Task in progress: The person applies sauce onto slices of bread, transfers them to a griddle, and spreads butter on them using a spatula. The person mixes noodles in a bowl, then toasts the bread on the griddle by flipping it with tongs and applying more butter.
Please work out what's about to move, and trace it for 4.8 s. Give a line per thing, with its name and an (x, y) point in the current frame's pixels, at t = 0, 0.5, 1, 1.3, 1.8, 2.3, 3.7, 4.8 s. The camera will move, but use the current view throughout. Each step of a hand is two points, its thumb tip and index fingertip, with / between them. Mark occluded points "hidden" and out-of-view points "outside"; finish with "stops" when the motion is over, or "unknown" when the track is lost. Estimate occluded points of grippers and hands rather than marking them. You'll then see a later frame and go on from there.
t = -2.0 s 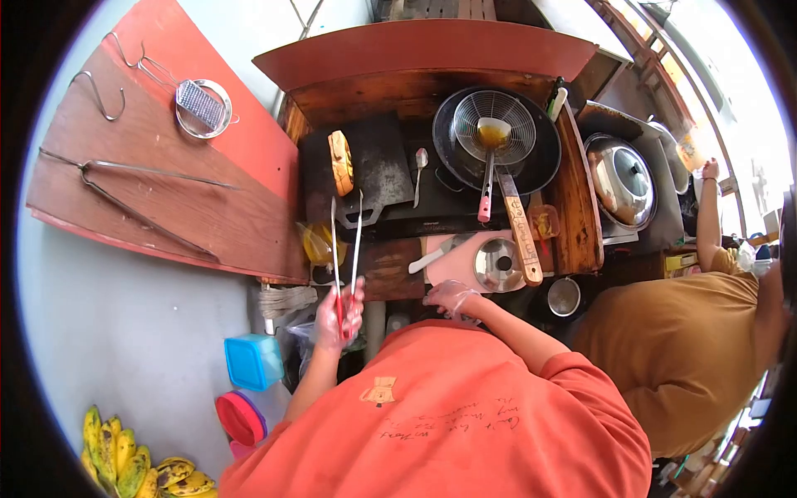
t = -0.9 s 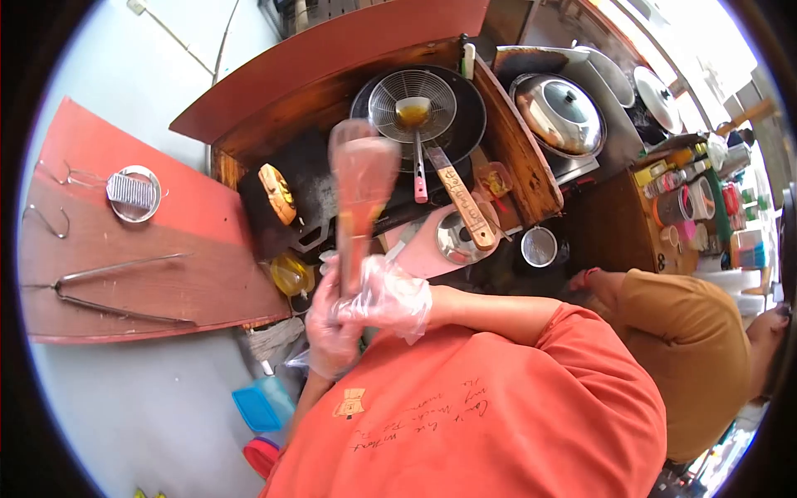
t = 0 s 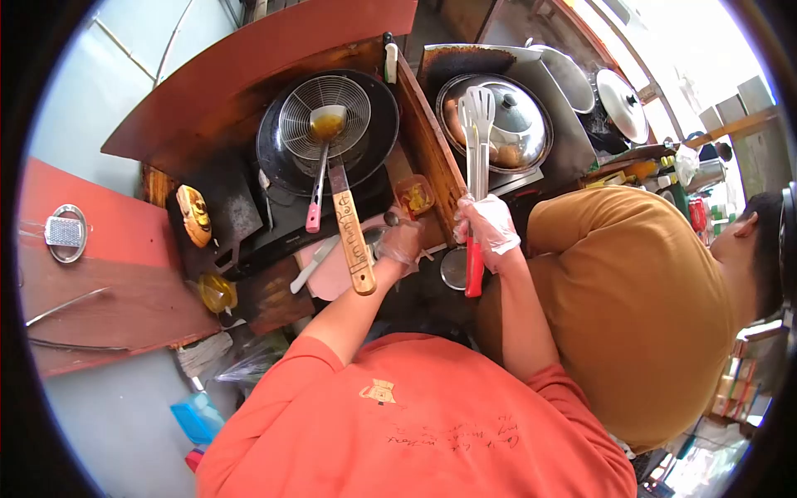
metal tongs with red handle: (477, 181) (469, 179) (463, 177) (463, 177) (462, 177) (463, 180) (235, 263) (234, 227)
toasted bread sandwich: (194, 215) (194, 215) (194, 215) (194, 215) (194, 215) (194, 215) (194, 215) (212, 203)
small red plastic spoon: hidden hidden hidden hidden (402, 205) (393, 218) (172, 237) (184, 223)
left hand: (419, 233)/(419, 224) (399, 210)/(399, 204) (389, 198)/(395, 200) (400, 200)/(405, 204) (380, 210)/(387, 209) (358, 248)/(363, 245) (171, 254)/(178, 257) (187, 240)/(188, 239)
right hand: (460, 201)/(464, 211) (454, 192)/(460, 207) (452, 192)/(452, 210) (449, 192)/(450, 210) (450, 191)/(450, 206) (448, 186)/(452, 212) (244, 292)/(258, 287) (233, 244)/(246, 236)

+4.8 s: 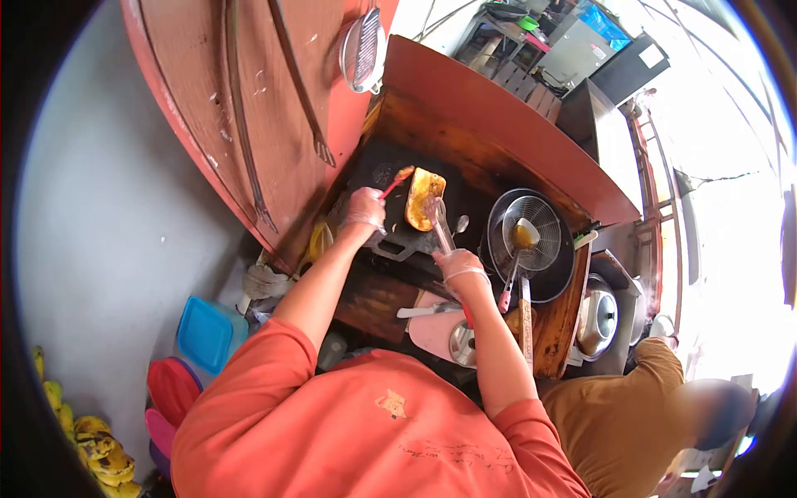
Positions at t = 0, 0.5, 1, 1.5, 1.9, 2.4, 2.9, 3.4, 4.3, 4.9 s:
metal tongs with red handle: (447, 248) (443, 244) (443, 240) (444, 239) (444, 240) (454, 249) (450, 254) (459, 278) (489, 316) (598, 363)
small red plastic spoon: (394, 186) (396, 192) (401, 200) (410, 193) (403, 212) (395, 219) (407, 212) (418, 216) (423, 191) (494, 361)
left hand: (382, 200)/(380, 199) (391, 212)/(389, 213) (387, 223)/(386, 223) (389, 206)/(395, 208) (371, 220)/(377, 215) (366, 225)/(366, 226) (387, 223)/(386, 223) (393, 219)/(392, 218) (394, 186)/(390, 185) (447, 359)/(447, 361)
right hand: (437, 258)/(444, 261) (432, 252)/(445, 267) (435, 256)/(444, 264) (436, 261)/(439, 261) (436, 260)/(441, 266) (446, 271)/(453, 277) (441, 270)/(450, 279) (450, 297)/(457, 303) (486, 344)/(484, 350) (588, 370)/(578, 387)

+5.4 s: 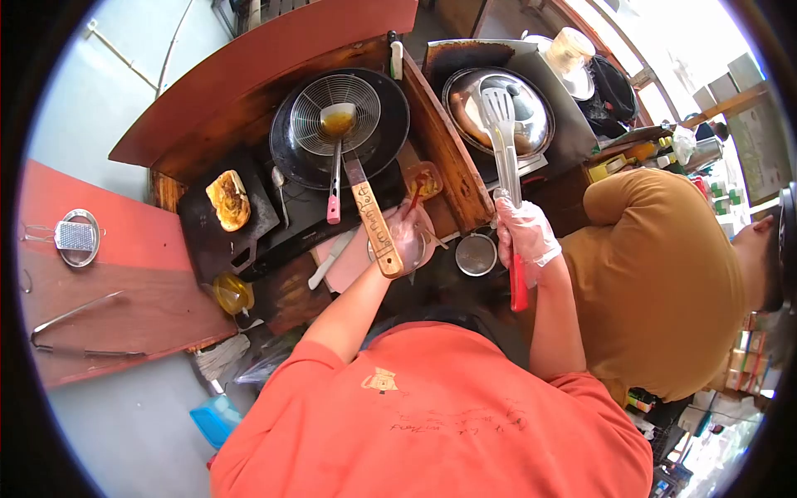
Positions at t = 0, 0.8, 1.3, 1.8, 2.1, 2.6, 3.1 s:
metal tongs with red handle: (509, 187) (245, 263) (247, 287) (220, 267) (195, 281) (188, 292) (200, 262)
toasted bread sandwich: (228, 200) (228, 200) (228, 200) (202, 212) (187, 237) stops
small red plastic spoon: (415, 198) (389, 203) (389, 203) (389, 203) (389, 203) (389, 203) hidden
left hand: (411, 217)/(415, 209) (300, 333)/(281, 310) (260, 308)/(271, 305) (236, 277)/(240, 282) (207, 304)/(202, 305) (205, 323)/(195, 317) (223, 315)/(212, 298)
right hand: (498, 198)/(502, 224) (234, 310)/(246, 310) (298, 307)/(316, 302) (334, 297)/(342, 305) (329, 306)/(340, 305) (316, 320)/(328, 311) (289, 325)/(297, 309)

